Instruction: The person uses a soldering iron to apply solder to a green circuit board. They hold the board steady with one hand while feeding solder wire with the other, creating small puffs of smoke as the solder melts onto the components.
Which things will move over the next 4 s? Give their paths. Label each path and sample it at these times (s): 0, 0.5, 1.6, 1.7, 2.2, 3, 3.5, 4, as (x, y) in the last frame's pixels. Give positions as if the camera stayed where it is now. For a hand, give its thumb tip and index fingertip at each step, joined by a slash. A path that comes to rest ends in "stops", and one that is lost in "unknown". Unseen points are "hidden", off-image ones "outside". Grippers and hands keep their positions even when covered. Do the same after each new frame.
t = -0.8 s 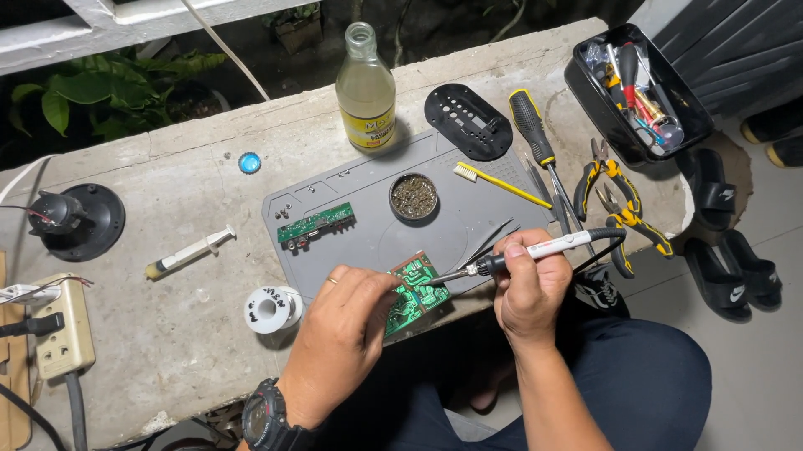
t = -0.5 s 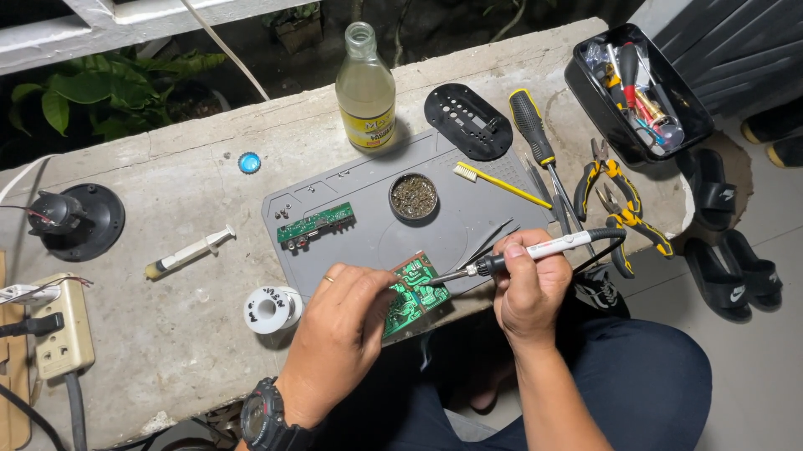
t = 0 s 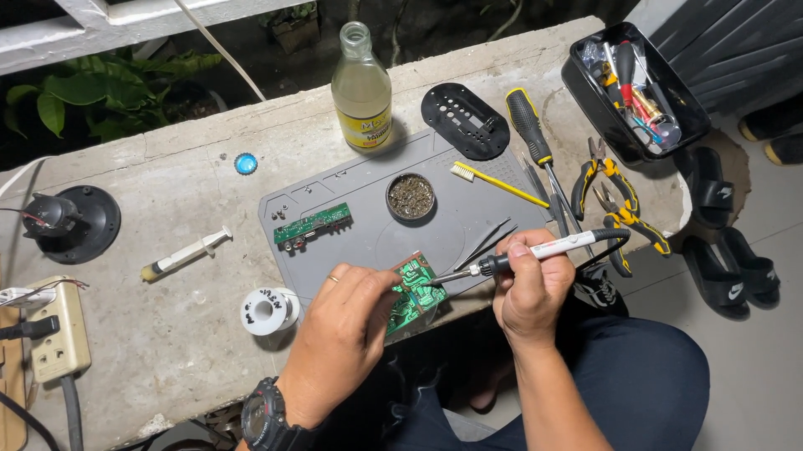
thin solder wire: (406, 283) (408, 282) (353, 257) (353, 255) hidden hidden hidden (337, 262)
left hand: (395, 296)/(398, 283) (395, 296)/(398, 283) (337, 275)/(346, 266) (347, 274)/(346, 252) (395, 284)/(391, 280) (400, 277)/(396, 276) (383, 273)/(379, 273) (325, 274)/(323, 272)

